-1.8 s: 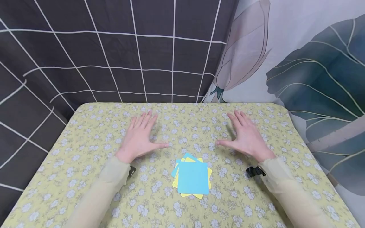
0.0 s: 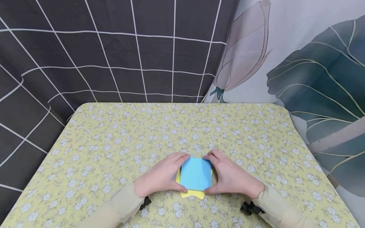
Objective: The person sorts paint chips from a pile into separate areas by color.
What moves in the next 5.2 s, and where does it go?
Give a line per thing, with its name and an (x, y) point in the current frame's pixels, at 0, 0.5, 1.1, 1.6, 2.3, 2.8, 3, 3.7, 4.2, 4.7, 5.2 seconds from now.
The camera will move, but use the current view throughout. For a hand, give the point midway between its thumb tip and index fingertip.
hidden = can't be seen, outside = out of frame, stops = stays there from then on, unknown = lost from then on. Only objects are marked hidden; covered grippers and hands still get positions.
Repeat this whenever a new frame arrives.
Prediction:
blue square paint chip: (196, 174) (205, 129) stops
yellow square paint chip: hidden (194, 178) (194, 178) (194, 178) (194, 179) (192, 170) (189, 162) (171, 126) (169, 130) stops
left hand: (191, 172) (200, 130) (203, 130) (199, 150) (192, 177) (190, 169) (186, 161) (169, 126) (167, 130) (167, 128) (176, 140)
right hand: (205, 175) (214, 131) (215, 130) (211, 143) (202, 184) (202, 173) (198, 164) (180, 127) (176, 130) (177, 125) (189, 132)

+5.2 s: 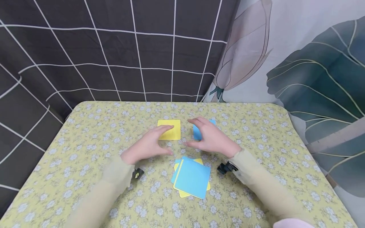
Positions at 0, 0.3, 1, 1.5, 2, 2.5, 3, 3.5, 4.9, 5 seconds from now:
blue square paint chip: (193, 178) (193, 178) (194, 181) (195, 177) (202, 147) (207, 124) (206, 129) stops
left hand: (176, 140) (183, 155) (190, 178) (192, 173) (197, 145) (203, 123) (203, 129) (204, 129) (193, 159) (193, 166)
right hand: (189, 132) (197, 146) (201, 180) (202, 178) (209, 148) (214, 124) (212, 130) (212, 131) (206, 153) (205, 158)

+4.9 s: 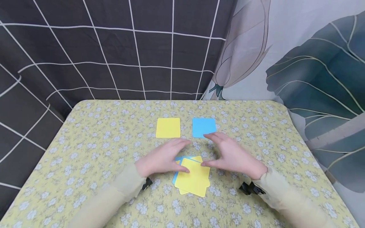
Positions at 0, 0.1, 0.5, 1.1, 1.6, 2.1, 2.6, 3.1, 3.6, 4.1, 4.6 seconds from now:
yellow square paint chip: (193, 177) (193, 177) (193, 177) (194, 174) (188, 158) (176, 131) (168, 122) (168, 127) (168, 127) (166, 124) (166, 124)
left hand: (193, 157) (192, 164) (190, 176) (191, 173) (185, 159) (173, 132) (165, 122) (165, 127) (165, 127) (166, 126) (181, 146)
right hand: (205, 150) (204, 156) (201, 175) (202, 178) (198, 160) (186, 132) (176, 123) (175, 128) (175, 128) (177, 123) (190, 135)

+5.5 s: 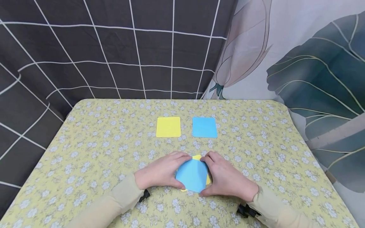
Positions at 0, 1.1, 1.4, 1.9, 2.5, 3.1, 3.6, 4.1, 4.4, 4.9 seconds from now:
blue square paint chip: (192, 175) (204, 124) (204, 122) (205, 126) stops
left hand: (191, 174) (200, 124) (202, 121) (203, 126) (203, 124) (198, 134) (195, 160) (191, 175) stops
right hand: (202, 179) (212, 126) (212, 123) (212, 127) (212, 125) (208, 131) (203, 153) (202, 171) stops

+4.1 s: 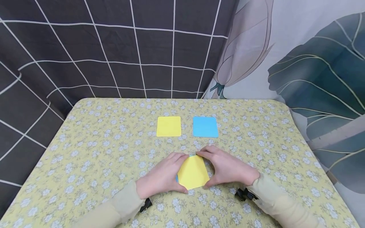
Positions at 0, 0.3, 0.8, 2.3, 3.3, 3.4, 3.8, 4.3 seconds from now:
yellow square paint chip: (193, 172) (193, 173) (193, 170) (169, 120) (169, 124) stops
left hand: (191, 175) (191, 174) (189, 173) (164, 121) (164, 125) (164, 124) (175, 132) (187, 155)
right hand: (202, 171) (203, 174) (203, 172) (179, 121) (177, 125) (178, 123) (184, 126) (195, 142)

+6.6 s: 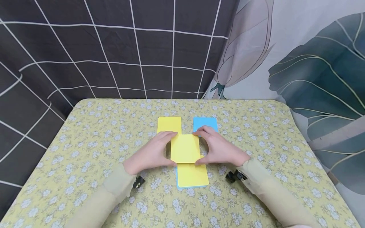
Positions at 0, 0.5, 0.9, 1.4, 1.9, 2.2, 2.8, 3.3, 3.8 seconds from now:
yellow square paint chip: (185, 148) (173, 127) (169, 124) (169, 127) stops
left hand: (179, 149) (168, 127) (163, 124) (164, 126) (166, 126) (172, 132) (187, 160) (192, 174) (191, 174)
right hand: (195, 149) (183, 128) (177, 125) (178, 127) (178, 125) (183, 127) (199, 149) (203, 170) (203, 174)

